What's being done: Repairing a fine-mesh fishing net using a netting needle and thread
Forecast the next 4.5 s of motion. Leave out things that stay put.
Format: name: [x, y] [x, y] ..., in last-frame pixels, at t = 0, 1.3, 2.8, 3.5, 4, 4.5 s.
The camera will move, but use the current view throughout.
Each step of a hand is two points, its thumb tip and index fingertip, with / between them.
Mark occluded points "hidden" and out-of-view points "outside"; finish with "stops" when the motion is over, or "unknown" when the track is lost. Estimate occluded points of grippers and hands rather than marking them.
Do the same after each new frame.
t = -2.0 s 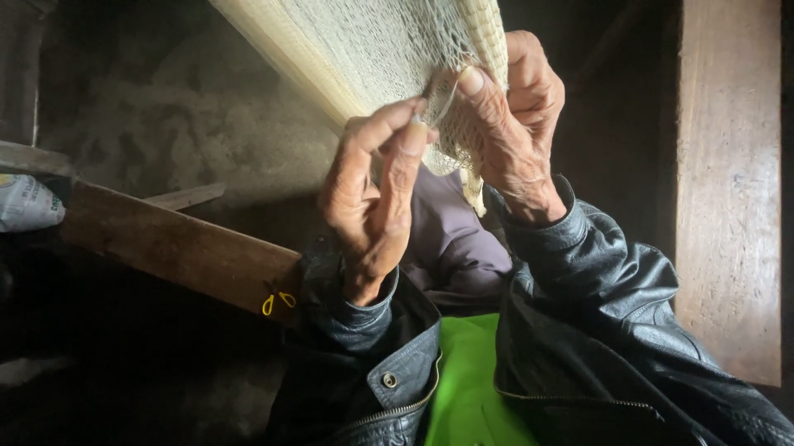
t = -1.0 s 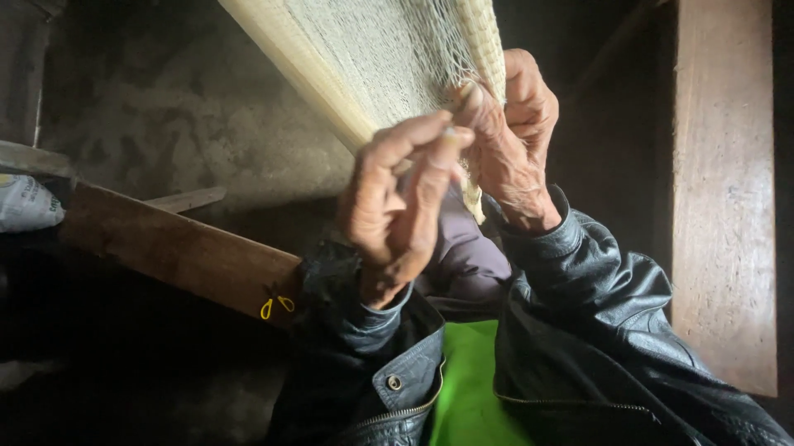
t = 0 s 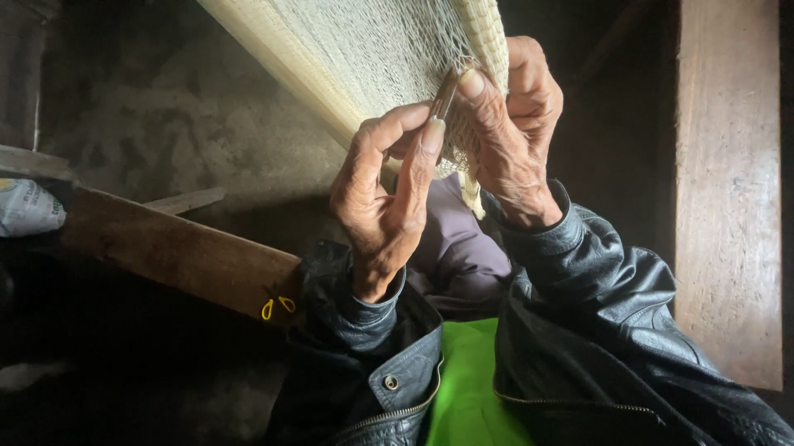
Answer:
cream fine-mesh fishing net: [387, 59] [388, 63] [387, 45] [405, 61] [410, 66] [403, 68]
orange netting needle with white thread: [443, 99] [440, 104] [325, 113] [313, 123] [309, 121] [305, 123]
left hand: [433, 134]/[423, 114] [429, 137]/[421, 117] [407, 86]/[401, 85] [393, 92]/[388, 88] [386, 90]/[383, 89] [385, 97]/[381, 94]
right hand: [467, 78]/[477, 73] [470, 79]/[478, 71] [443, 91]/[454, 97] [459, 69]/[496, 51] [474, 86]/[475, 87] [518, 151]/[496, 99]

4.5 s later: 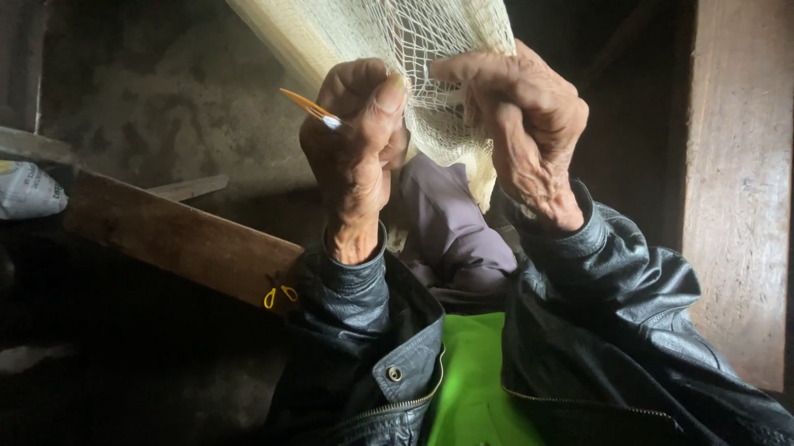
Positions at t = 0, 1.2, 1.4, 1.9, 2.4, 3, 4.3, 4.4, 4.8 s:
cream fine-mesh fishing net: [417, 55] [410, 53] [409, 54] [409, 53] [402, 54] [402, 71] [395, 68] [395, 68] [404, 45]
orange netting needle with white thread: [314, 110] [295, 115] [291, 114] [287, 112] [287, 112] [285, 113] [298, 148] [303, 157] [338, 157]
left hand: [396, 85]/[392, 82] [381, 90]/[373, 92] [374, 100]/[365, 89] [374, 88]/[359, 90] [373, 84]/[355, 88] [367, 85]/[356, 90] [366, 164]/[345, 73] [364, 200]/[347, 78] [410, 92]/[397, 66]
right hand: [534, 143]/[515, 88] [453, 86]/[436, 77] [437, 89]/[430, 79] [425, 99]/[427, 76] [425, 97]/[421, 75] [438, 60]/outside [423, 68]/[408, 87] [423, 69]/[408, 87] [430, 58]/[425, 80]

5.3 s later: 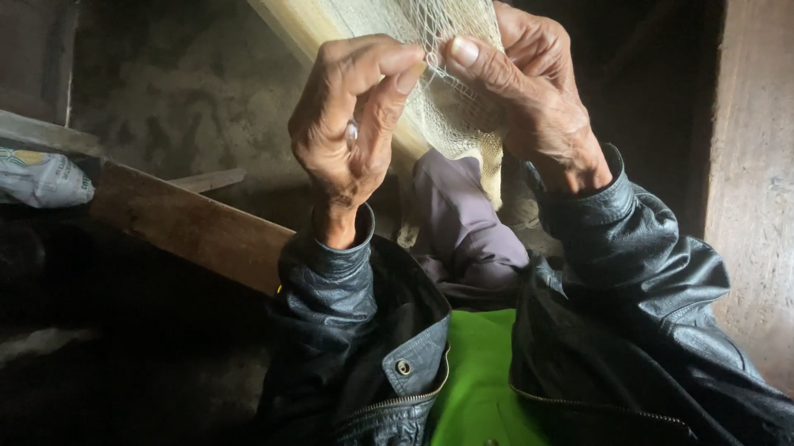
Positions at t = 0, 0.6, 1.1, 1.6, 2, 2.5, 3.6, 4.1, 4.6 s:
cream fine-mesh fishing net: [422, 35] [441, 73] [435, 71] [444, 77] [441, 70] [437, 71] [419, 19] [426, 23] [434, 25]
orange netting needle with white thread: [351, 131] [361, 138] [366, 130] [396, 160] [370, 139] [358, 124] [328, 107] [334, 111] [331, 103]
left hand: [405, 90]/[402, 59] [426, 67]/[420, 45] [381, 102]/[413, 83] [429, 52]/[432, 43] [417, 59]/[421, 47] [413, 70]/[416, 64] [423, 78]/[426, 76] [438, 85]/[437, 84] [424, 69]/[424, 74]
right hand: [452, 45]/[451, 73] [456, 38]/[483, 80] [456, 42]/[468, 76] [457, 41]/[469, 72] [458, 43]/[457, 64] [455, 58]/[451, 48] [485, 109]/[449, 50] [463, 69]/[466, 53] [457, 63]/[469, 40]

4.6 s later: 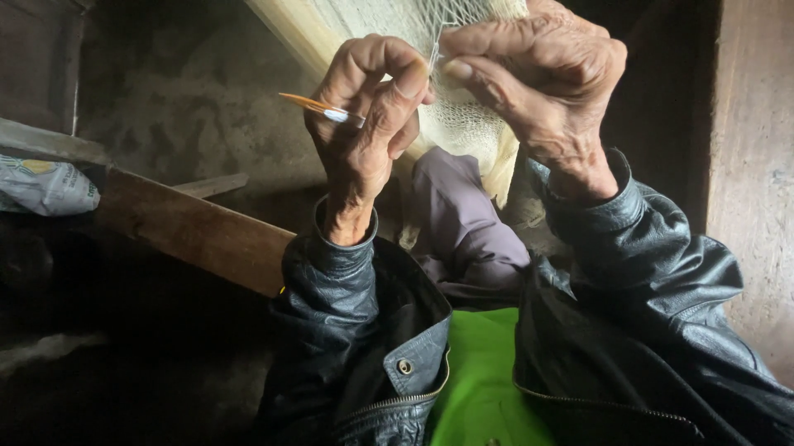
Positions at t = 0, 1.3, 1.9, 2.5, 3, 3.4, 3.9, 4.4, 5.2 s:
cream fine-mesh fishing net: [422, 31] [404, 37] [408, 37] [408, 37] [414, 37] stops
orange netting needle with white thread: [323, 110] [336, 129] [339, 125] [325, 103] [327, 98] [324, 92] [323, 87] [315, 95] [312, 113]
left hand: [413, 75]/[413, 79] [417, 98]/[418, 93] [426, 101]/[424, 89] [421, 93]/[420, 92] [422, 89]/[423, 91] [419, 86]/[424, 92] [413, 81]/[424, 86] [405, 77]/[416, 81] [410, 83]/[409, 80]
right hand: [446, 68]/[457, 45] [439, 48]/[437, 51] [433, 55]/[435, 55] [466, 47]/[450, 64] [534, 138]/[477, 42] [461, 50]/[459, 47] [462, 44]/[462, 45] [460, 45]/[461, 39] [455, 50]/[457, 45]

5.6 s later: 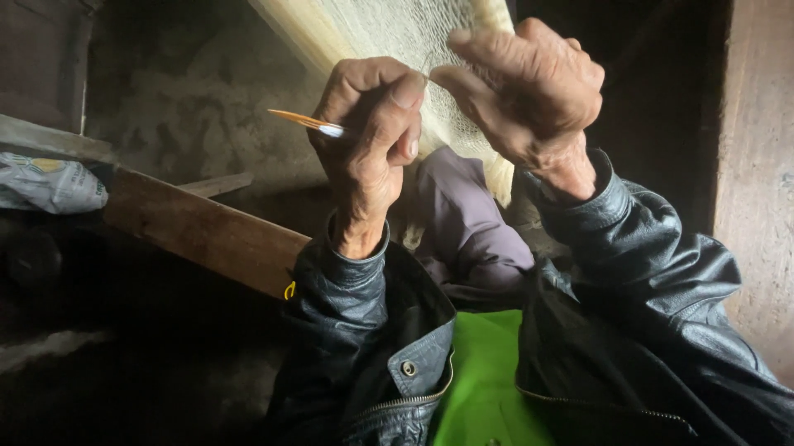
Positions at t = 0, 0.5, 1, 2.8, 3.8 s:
cream fine-mesh fishing net: [409, 41] [383, 18] outside [438, 111] [430, 93]
orange netting needle with white thread: [308, 123] [314, 121] [327, 135] [306, 140] [298, 98]
left hand: [409, 89]/[410, 89] [408, 94]/[408, 96] [418, 113]/[416, 111] [394, 102]/[386, 86] [362, 53]/[370, 55]
right hand: [434, 72]/[459, 44] [425, 69]/[447, 28] [439, 81]/[423, 60] [493, 58]/[478, 20] [431, 39]/[436, 44]

